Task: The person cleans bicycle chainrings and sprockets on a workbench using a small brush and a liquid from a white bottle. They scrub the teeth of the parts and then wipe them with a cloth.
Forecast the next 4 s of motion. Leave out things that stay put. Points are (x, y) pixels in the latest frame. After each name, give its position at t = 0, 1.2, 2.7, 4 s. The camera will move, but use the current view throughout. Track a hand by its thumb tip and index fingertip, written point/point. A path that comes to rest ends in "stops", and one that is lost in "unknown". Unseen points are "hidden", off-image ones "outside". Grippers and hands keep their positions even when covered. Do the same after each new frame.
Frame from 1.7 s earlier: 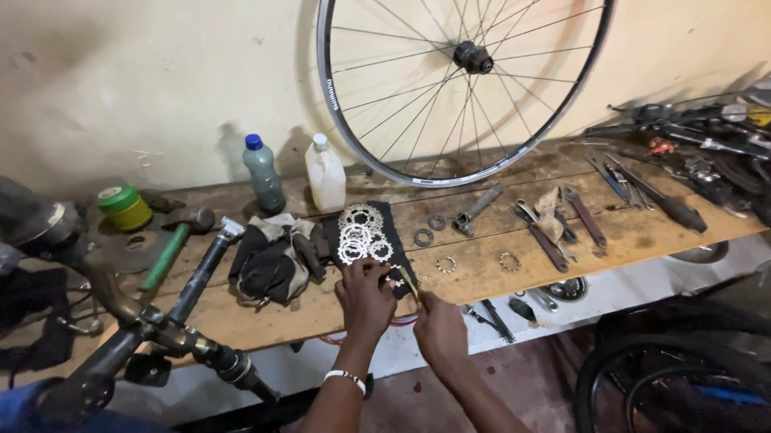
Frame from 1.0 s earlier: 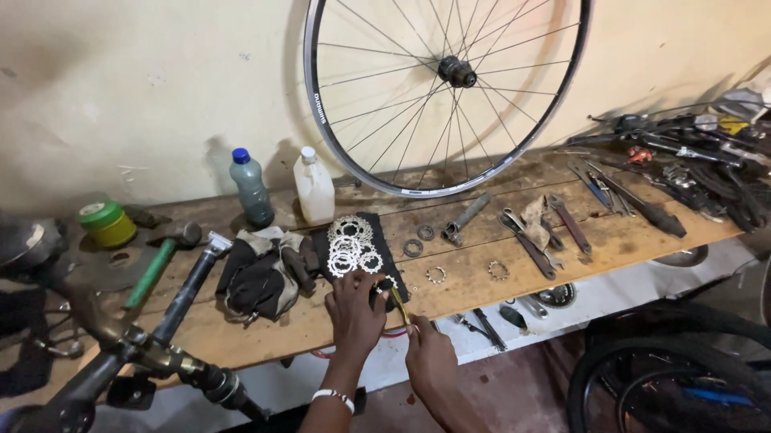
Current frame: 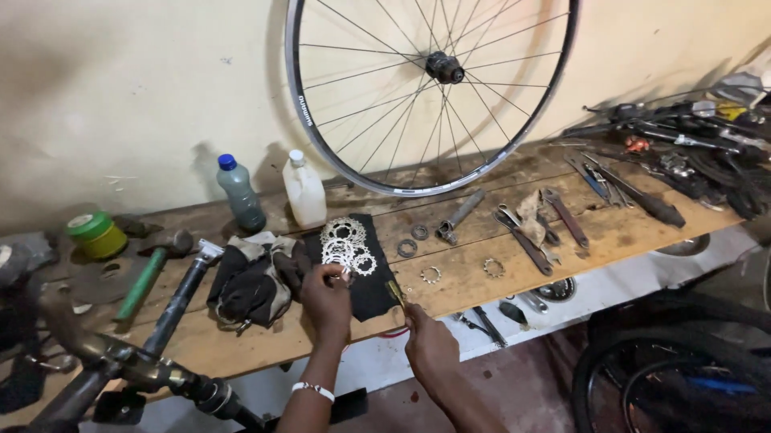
small yellow-handled brush: (399, 297) (490, 261) (287, 169) (299, 161)
small toothed sprocket ring: (430, 274) (434, 274) (361, 284) (361, 284)
small toothed sprocket ring: (493, 267) (486, 265) (378, 279) (378, 279)
left hand: (336, 279)/(342, 271) (442, 281)/(433, 252) (311, 198)/(296, 182) (323, 193)/(310, 174)
right hand: (411, 318)/(405, 308) (483, 269)/(495, 265) (291, 185)/(311, 180) (315, 181)/(323, 171)

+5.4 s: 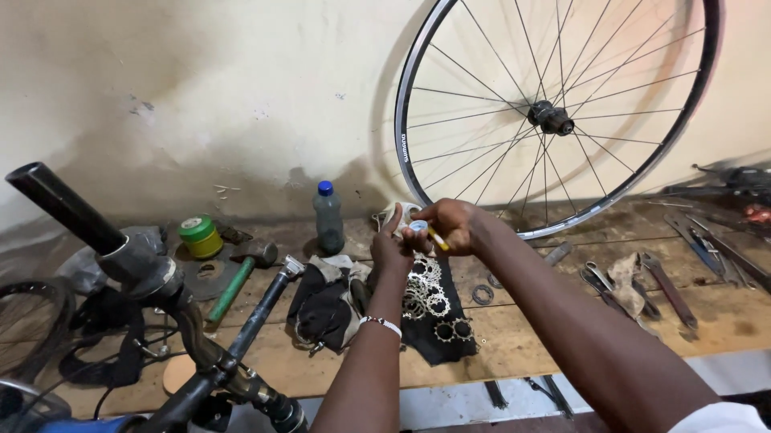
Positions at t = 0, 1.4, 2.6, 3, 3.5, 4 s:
small yellow-handled brush: (435, 237) (427, 219) (424, 211) (435, 211) (451, 217) (470, 293)
white plastic bottle: (401, 225) (408, 228) (407, 228) (409, 225) (419, 226) (416, 222)
left hand: (411, 210)/(396, 209) (428, 237)/(411, 209) stops
right hand: (410, 218)/(409, 226) (430, 226)/(431, 214) (421, 211)/(432, 216) (448, 200)/(457, 211) (459, 212)/(467, 219) (491, 294)/(493, 304)

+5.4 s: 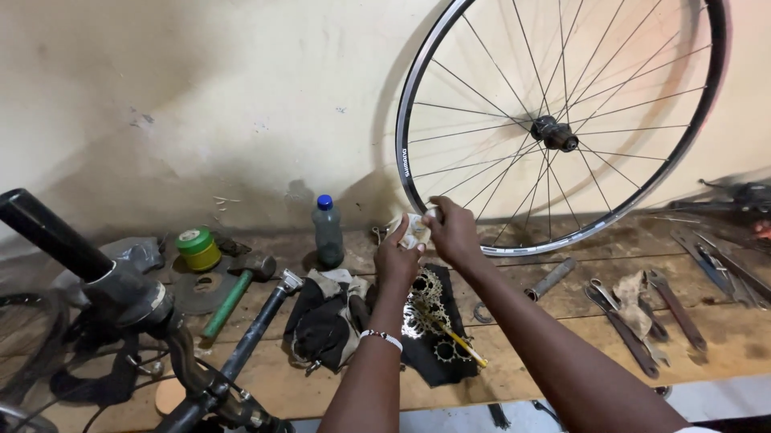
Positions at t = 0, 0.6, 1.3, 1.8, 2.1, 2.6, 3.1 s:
white plastic bottle: (411, 235) (408, 238) (400, 236) (396, 238) (390, 239) (368, 252) (402, 309)
white bottle cap: (430, 214) (416, 219) hidden hidden hidden hidden (415, 269)
left hand: (424, 245)/(405, 217) (432, 244)/(407, 217) (422, 247)/(400, 221) (410, 247)/(392, 219) (414, 250)/(391, 224) (372, 260)/(360, 234) (398, 292)/(402, 263)
right hand: (426, 217)/(429, 200) (418, 235)/(427, 219) (410, 250)/(412, 226) (410, 242)/(409, 227) (404, 239)/(413, 239) (372, 250)/(378, 230) (406, 278)/(429, 270)

